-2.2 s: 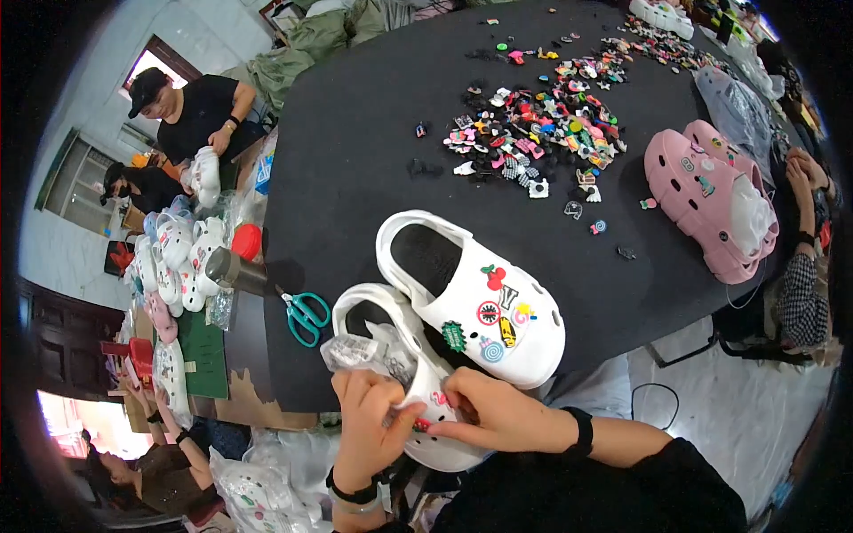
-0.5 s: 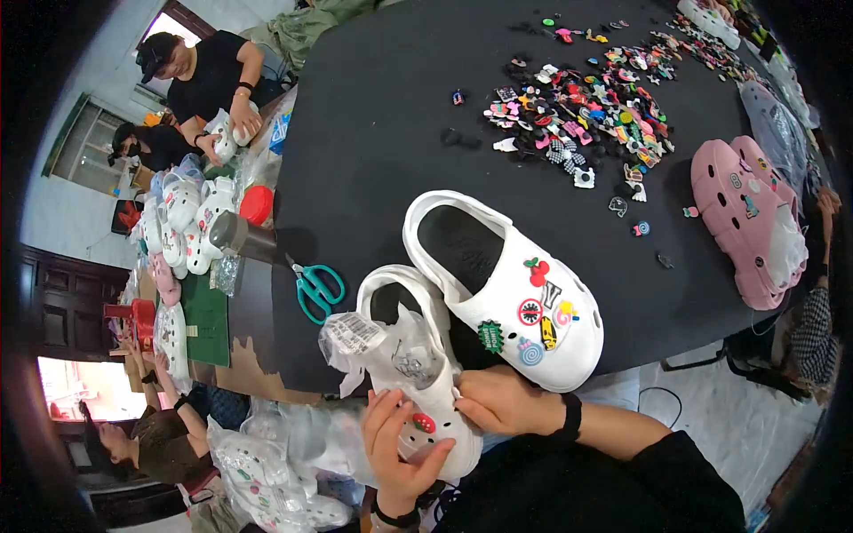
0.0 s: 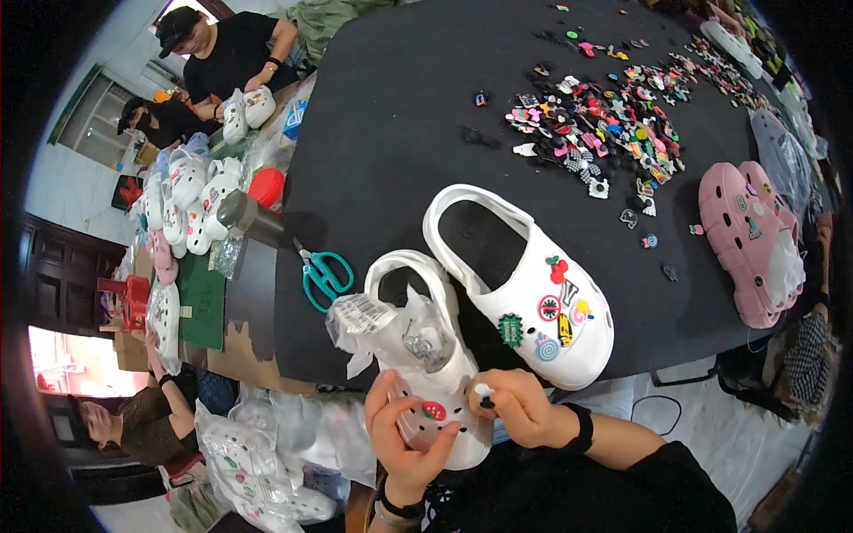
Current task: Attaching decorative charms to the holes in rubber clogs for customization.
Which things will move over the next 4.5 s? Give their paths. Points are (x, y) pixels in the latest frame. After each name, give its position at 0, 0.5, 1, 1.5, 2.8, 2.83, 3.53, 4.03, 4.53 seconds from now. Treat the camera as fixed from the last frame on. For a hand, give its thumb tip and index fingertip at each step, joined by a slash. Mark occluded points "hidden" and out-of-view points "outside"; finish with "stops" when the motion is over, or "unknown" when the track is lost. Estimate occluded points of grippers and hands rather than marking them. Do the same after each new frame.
round red charm: (433, 410) (432, 397) (407, 399) (431, 464) (466, 445) (466, 445) (457, 438) (453, 422) (475, 422)
pink flamingo charm: (482, 392) (487, 421) (469, 419) (449, 430) (399, 408) (399, 407) (407, 394) stops
left hand: (456, 421)/(419, 405) (437, 400)/(425, 405) (386, 392)/(406, 400) (424, 463)/(420, 451) (407, 417)/(391, 401) (407, 416)/(392, 400) (409, 404)/(386, 376) (419, 394)/(406, 346) (407, 401)/(378, 355)
right hand: (487, 393)/(477, 408) (486, 427)/(475, 417) (471, 432)/(468, 420) (450, 443)/(462, 423) (467, 459)/(470, 442) (468, 458)/(470, 442) (460, 450)/(464, 433) (452, 437)/(459, 415) (472, 440)/(467, 417)

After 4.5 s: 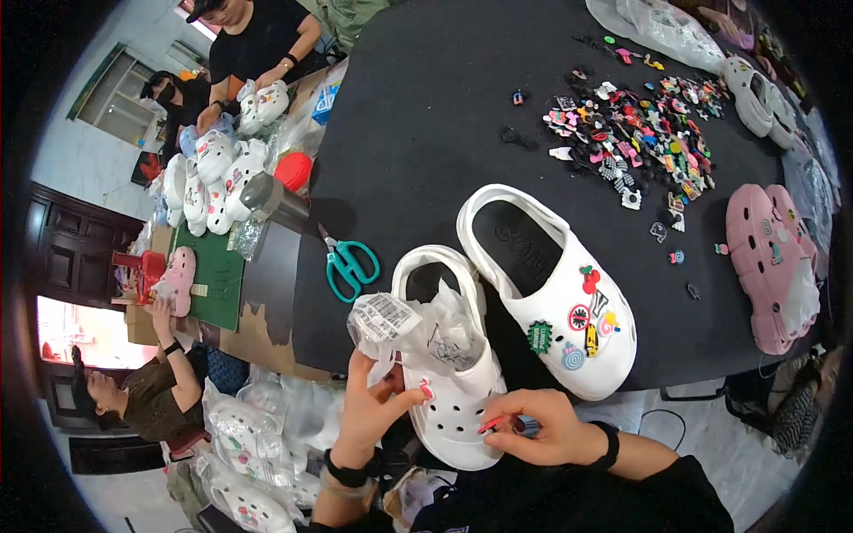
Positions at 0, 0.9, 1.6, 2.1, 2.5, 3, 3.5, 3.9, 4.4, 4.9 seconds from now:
white clog stuffed with plastic wrap: (448, 360) (442, 367) (446, 360) (447, 340) (437, 312) (420, 319) stops
white clog with many charms: (553, 286) (553, 286) (553, 286) (553, 286) (551, 289) (529, 337) stops
round red charm: (490, 424) (466, 416) (498, 425) (669, 273) (666, 312) stops
pink flamingo charm: (426, 390) (415, 399) (418, 394) (415, 372) (409, 343) (391, 349) (398, 348) stops
black and white charm: (598, 302) (598, 302) (598, 302) (598, 302) (596, 303) (574, 372) (571, 369) (569, 367) (566, 365) hidden
spiky green charm: (540, 336) (540, 336) (540, 336) (540, 336) (537, 336) (506, 392) (501, 389) (498, 386) (494, 383) (491, 378)
left hand: (423, 397)/(397, 348) (434, 418)/(423, 408) (471, 455)/(443, 410) (493, 430)/(454, 382) (510, 423)/(495, 380) (487, 426)/(469, 396) (491, 383)/(476, 381) (484, 378)/(476, 373) (510, 388)/(480, 374) (489, 384)/(481, 376)
right hand: (486, 442)/(484, 419) (477, 432)/(464, 415) (517, 432)/(519, 413) (675, 287)/(680, 278) (595, 384)/(622, 288) (547, 451)/(595, 348) (549, 408)/(585, 371) (556, 382)/(579, 372) (550, 384)/(579, 361) (579, 354)/(584, 360)

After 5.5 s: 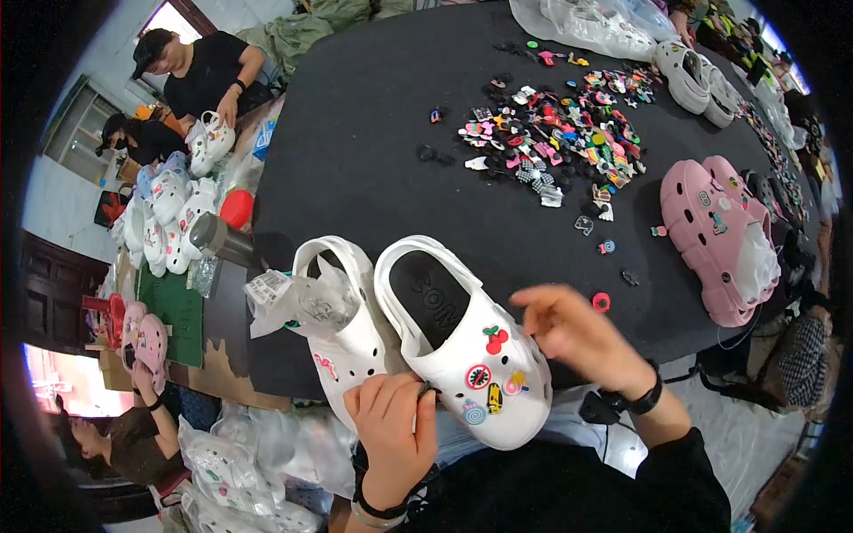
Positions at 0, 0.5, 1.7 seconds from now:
spiky green charm: (422, 387) (426, 388) (438, 396)
left hand: (429, 395)/(420, 391) (458, 387)/(414, 383) (443, 405)/(429, 406)
right hand: (543, 337)/(521, 294) (491, 393)/(506, 321) (488, 383)/(503, 322)

